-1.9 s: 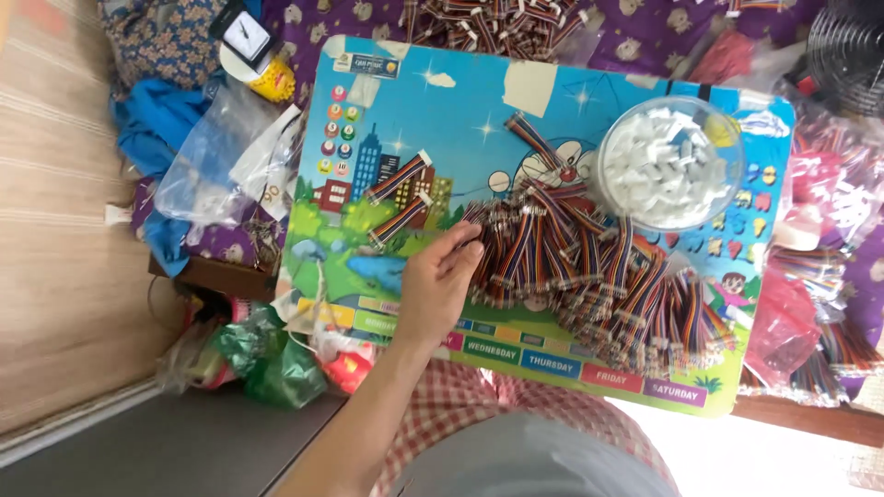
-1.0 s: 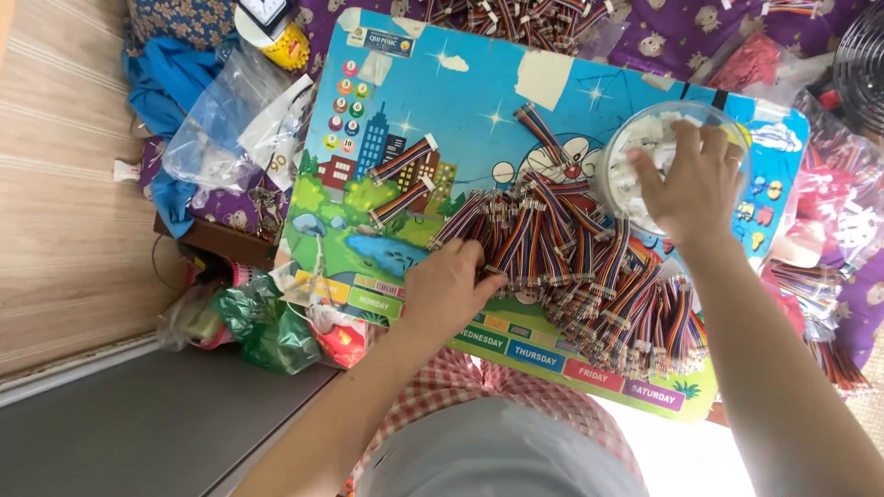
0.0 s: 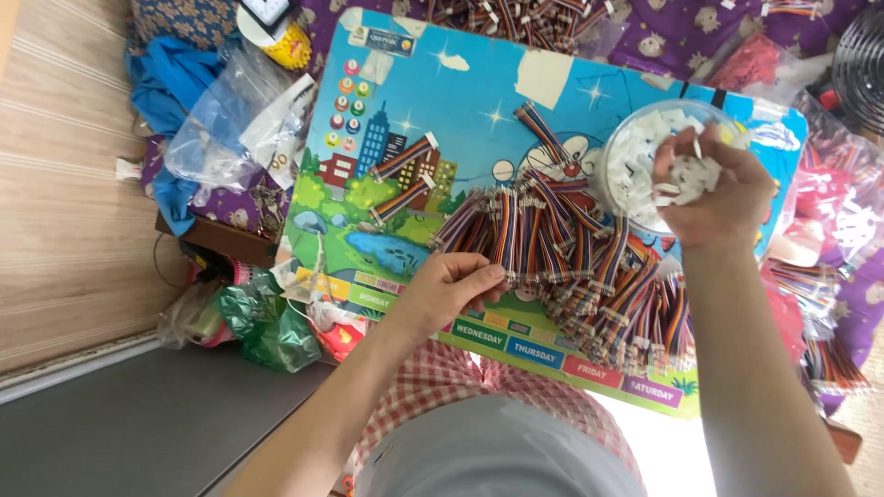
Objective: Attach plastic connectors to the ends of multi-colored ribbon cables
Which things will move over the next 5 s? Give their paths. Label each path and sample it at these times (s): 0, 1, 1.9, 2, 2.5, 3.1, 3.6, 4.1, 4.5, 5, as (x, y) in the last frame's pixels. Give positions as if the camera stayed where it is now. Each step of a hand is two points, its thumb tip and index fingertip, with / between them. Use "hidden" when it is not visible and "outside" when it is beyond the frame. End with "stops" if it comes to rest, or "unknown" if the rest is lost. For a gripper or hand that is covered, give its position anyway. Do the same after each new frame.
multi-colored ribbon cable: (504, 235) (504, 235) (500, 265) (511, 307) (479, 314) (492, 321) (483, 331) (451, 337) (455, 332) (479, 323)
handful of white plastic connectors: (689, 174) hidden hidden hidden (554, 310) (562, 309) (552, 323) (566, 321) stops
left hand: (502, 273)/(508, 293) (504, 259)/(513, 254) (524, 247)/(538, 259) (543, 290)/(548, 308) (513, 290)/(522, 297) (496, 330)/(508, 336) (492, 334)/(497, 347) (486, 341)/(487, 349) (487, 337)/(487, 348) (490, 333)/(487, 340)
right hand: (710, 147)/(711, 128) (674, 118)/(670, 115) (559, 270)/(538, 274) (543, 259)/(526, 274) (536, 264)/(505, 260) (522, 325)/(512, 310) (513, 344)/(504, 323) (516, 340)/(502, 314) (521, 335)/(507, 311) (519, 333)/(509, 312)

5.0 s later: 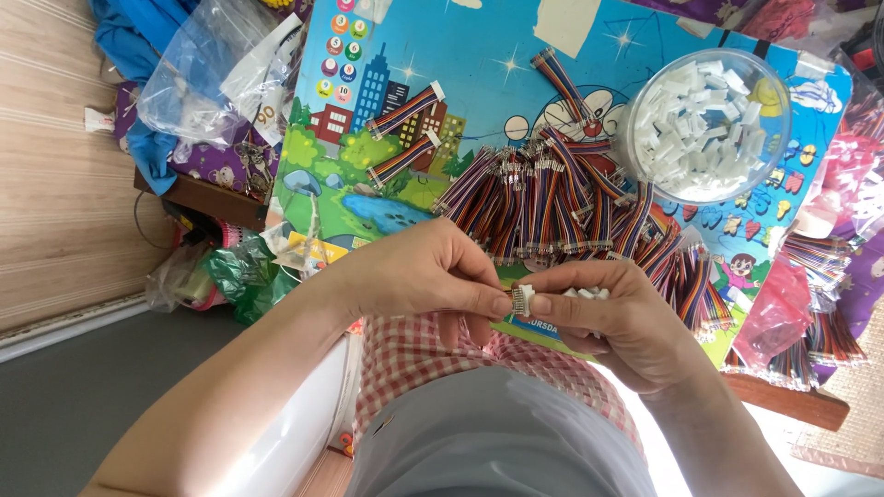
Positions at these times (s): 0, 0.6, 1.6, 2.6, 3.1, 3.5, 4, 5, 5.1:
multi-colored ribbon cable: (497, 305) (503, 292) (495, 286) (409, 125) stops
multi-colored ribbon cable: hidden hidden hidden hidden (548, 208) (509, 236) (506, 320) (517, 298) (516, 297)
handful of white plastic connectors: (587, 294) (573, 295) (558, 303) (622, 279) (615, 278) (609, 277) (600, 276) (566, 321) (569, 321)
white plastic connector: (525, 297) (520, 290) (510, 289) (436, 100) stops
left hand: (510, 317)/(505, 324) (507, 305)/(507, 317) (497, 295)/(469, 325) (557, 248)/(523, 243) (538, 242)/(527, 255) (531, 238)/(544, 244) (547, 306)/(549, 312) (526, 310)/(532, 317) (523, 308)/(529, 316)
right hand: (536, 313)/(524, 289) (519, 300)/(517, 282) (507, 295)/(503, 287) (585, 247)/(570, 244) (536, 256)/(527, 252) (515, 283)/(512, 287) (536, 270)/(521, 259) (533, 275)/(521, 265) (535, 277)/(526, 272)

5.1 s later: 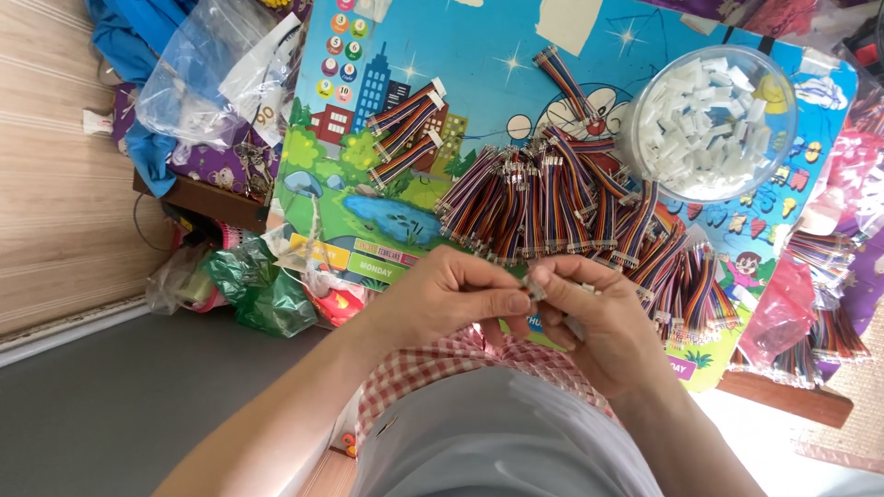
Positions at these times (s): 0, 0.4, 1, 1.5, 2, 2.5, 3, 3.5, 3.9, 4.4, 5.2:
multi-colored ribbon cable: (522, 297) (486, 311) (517, 300) (512, 289) (511, 282) (504, 275) (408, 117) stops
multi-colored ribbon cable: hidden hidden hidden hidden hidden hidden hidden (512, 226) (516, 243) (515, 312) (529, 294)
handful of white plastic connectors: (575, 320) (598, 301) (598, 299) (584, 298) (582, 298) (570, 296) (567, 296) (565, 296) (572, 301) (617, 272) (580, 302)
white plastic connector: (536, 289) (540, 294) (537, 300) (528, 290) (529, 284) (519, 280) (444, 104) stops
left hand: (529, 308)/(535, 316) (518, 316)/(516, 327) (518, 324)/(523, 325) (513, 306)/(519, 316) (509, 291)/(505, 316) (500, 286)/(488, 311) (502, 264)/(481, 264) (513, 262)/(508, 268) (545, 266)/(543, 273) (559, 299)/(560, 299) (535, 306)/(539, 316)
right hand: (540, 276)/(530, 271) (549, 305)/(533, 291) (544, 313)/(535, 290) (526, 302)/(526, 286) (525, 294)/(529, 280) (516, 290)/(520, 276) (573, 242)/(552, 252) (529, 278)/(520, 273) (518, 286)/(512, 290) (545, 256)/(536, 254) (544, 297)/(533, 263)

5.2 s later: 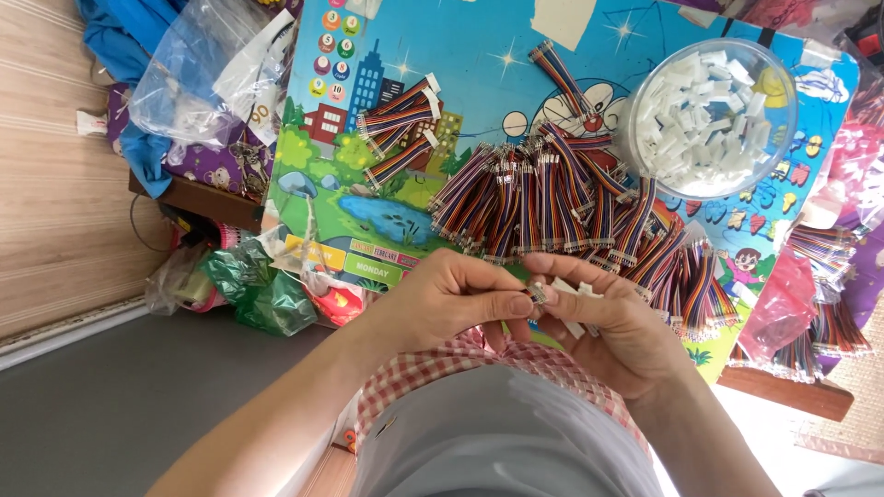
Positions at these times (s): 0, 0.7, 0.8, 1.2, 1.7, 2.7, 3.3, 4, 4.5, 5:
multi-colored ribbon cable: (525, 297) (517, 309) (518, 309) (482, 314) (519, 294) (507, 284) (411, 121) stops
multi-colored ribbon cable: hidden hidden hidden hidden hidden hidden (526, 208) (531, 221) (521, 263) (519, 281)
handful of white plastic connectors: (577, 304) (596, 299) (596, 300) (598, 302) (593, 299) (568, 301) (575, 312) (582, 323) (587, 306) (593, 287)
white plastic connector: (541, 291) (540, 299) (541, 300) (539, 302) (539, 296) (522, 287) (459, 120) stops
left hand: (530, 310)/(535, 320) (523, 325)/(529, 334) (520, 326)/(524, 334) (519, 322)/(521, 332) (523, 317)/(532, 317) (510, 292)/(483, 320) (535, 262)/(521, 259) (542, 254)/(543, 248) (546, 225)/(561, 241) (547, 273)/(554, 281)
right hand: (541, 299)/(529, 264) (550, 323)/(539, 292) (553, 320)/(540, 290) (548, 322)/(537, 293) (544, 316)/(541, 291) (516, 297)/(516, 281) (585, 251)/(569, 262) (543, 281)/(530, 288) (568, 273)/(551, 277) (570, 235)/(542, 223)

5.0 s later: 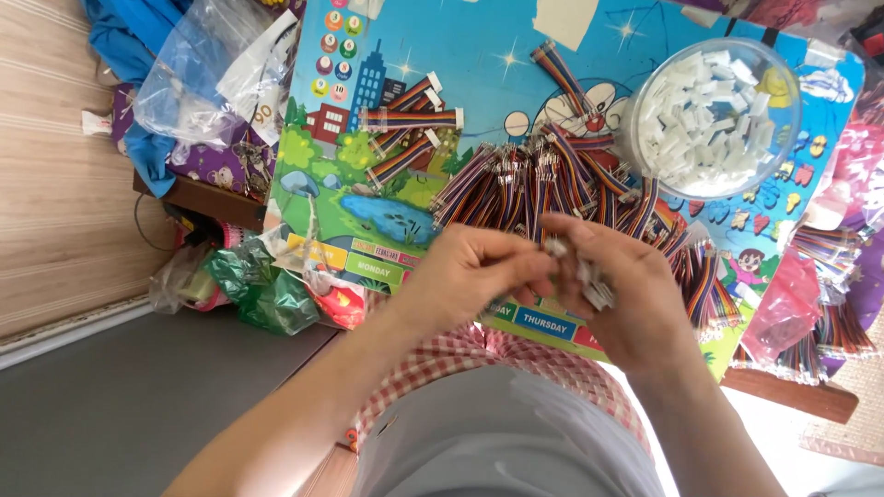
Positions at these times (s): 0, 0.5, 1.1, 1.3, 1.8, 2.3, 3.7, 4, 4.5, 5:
multi-colored ribbon cable: (519, 280) (503, 302) (531, 304) (481, 300) (476, 298) (499, 294) (507, 287) (497, 297) (510, 302) (518, 289)
white plastic connector: hidden (554, 272) (548, 279) (552, 281) (545, 284) (539, 289) (545, 278) (538, 287) stops
left hand: (548, 271)/(555, 280) (544, 291)/(552, 301) (545, 321)/(553, 330) (532, 301)/(534, 312) (525, 301)/(528, 306) (516, 298)/(526, 304) (523, 265)/(529, 289) (521, 274)/(525, 298) (518, 275)/(518, 300) (516, 286)/(510, 319)
right hand: (571, 234)/(543, 222) (555, 271)/(544, 258) (557, 300)/(549, 288) (563, 299)/(551, 277) (558, 301)/(545, 279) (549, 302)/(540, 283) (543, 290)/(541, 273) (534, 294)/(534, 276) (534, 296)/(537, 283) (526, 294)/(532, 276)

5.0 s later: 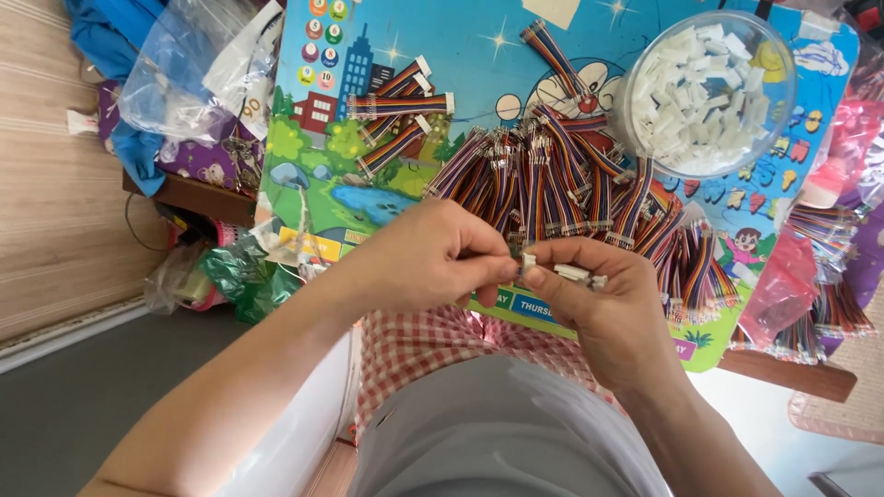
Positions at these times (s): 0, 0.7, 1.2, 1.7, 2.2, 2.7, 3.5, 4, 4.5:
multi-colored ribbon cable: (508, 265) (375, 77) stops
multi-colored ribbon cable: hidden hidden (542, 209) (530, 222) (512, 256) (519, 269) (531, 283) (483, 289) (478, 288)
handful of white plastic connectors: (579, 275) (632, 254) (607, 267) (582, 279) (589, 273) (596, 267) (593, 275) stops
white plastic connector: (529, 262) (400, 75) (413, 71) stops
left hand: (509, 267)/(504, 301) (401, 92)/(398, 86) (558, 255)/(533, 273) (540, 260)/(550, 254) (533, 220)/(552, 224) (543, 262)/(552, 269) (541, 291)/(550, 300) (529, 286)/(529, 299) (527, 286)/(529, 300)
right hand: (520, 276)/(526, 259) (635, 197)/(603, 212) (564, 251)/(552, 249) (529, 265)/(529, 270) (545, 275)/(529, 276) (585, 231)/(544, 211) (555, 290)/(542, 266) stops

